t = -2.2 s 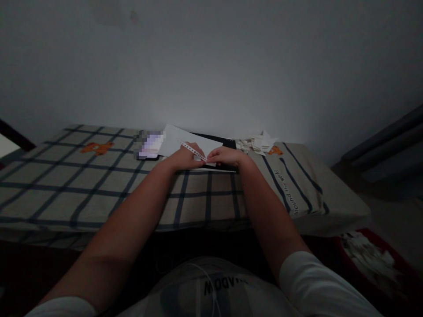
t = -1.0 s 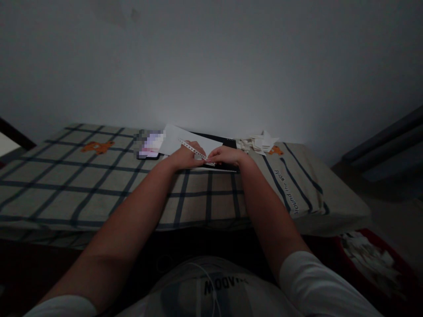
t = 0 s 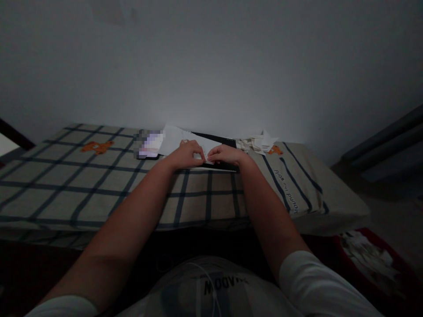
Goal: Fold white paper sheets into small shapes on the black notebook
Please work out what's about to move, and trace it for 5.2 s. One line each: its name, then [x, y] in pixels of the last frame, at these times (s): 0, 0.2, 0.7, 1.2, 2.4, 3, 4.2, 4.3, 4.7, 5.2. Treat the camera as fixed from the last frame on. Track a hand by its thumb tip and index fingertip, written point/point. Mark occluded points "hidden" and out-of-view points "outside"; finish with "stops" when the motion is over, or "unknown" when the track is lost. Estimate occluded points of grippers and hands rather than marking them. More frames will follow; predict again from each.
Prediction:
perforated white paper strip: [200, 146] [200, 146] [199, 147] [200, 146] [199, 147] [200, 146] [225, 120] [223, 121] [215, 120] [205, 133]
left hand: [204, 161]/[205, 160] [205, 161]/[204, 161] [206, 161]/[205, 161] [208, 161]/[206, 160] [205, 162]/[207, 161] [206, 162]/[207, 162] [229, 170]/[232, 163] [220, 159]/[220, 156] [207, 141]/[204, 139] [204, 144]/[200, 144]
right hand: [209, 161]/[209, 162] [208, 161]/[210, 163] [208, 161]/[208, 162] [207, 162]/[210, 164] [210, 163]/[210, 165] [210, 161]/[211, 163] [225, 121]/[225, 125] [224, 123]/[223, 126] [219, 125]/[216, 129] [215, 146]/[214, 149]

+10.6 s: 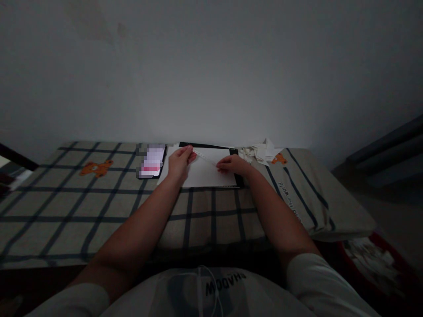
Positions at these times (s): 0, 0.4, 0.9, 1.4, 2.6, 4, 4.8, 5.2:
left hand: [192, 148]/[191, 148] [191, 147]/[192, 150] [190, 147]/[190, 150] [189, 148]/[189, 149] [191, 149]/[189, 152] [209, 160]/[211, 164] [209, 162]/[210, 159] [208, 162]/[209, 155]
right hand: [218, 167]/[218, 169] [219, 166]/[220, 169] [219, 163]/[220, 166] [219, 161]/[218, 160] [218, 166]/[214, 165] [212, 165]/[214, 162] [212, 165]/[211, 163] [212, 165]/[211, 165]

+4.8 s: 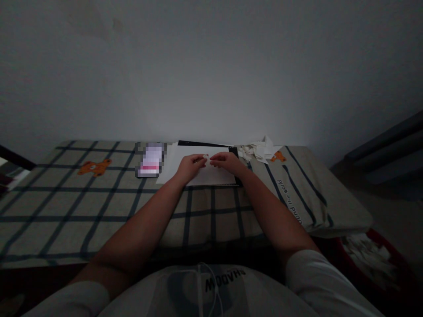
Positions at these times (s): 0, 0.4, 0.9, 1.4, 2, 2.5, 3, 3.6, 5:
left hand: [208, 160]/[209, 157] [207, 160]/[208, 153] [212, 164]/[212, 163] [211, 166]/[209, 166] [208, 160]/[207, 162] [207, 157]/[207, 161] stops

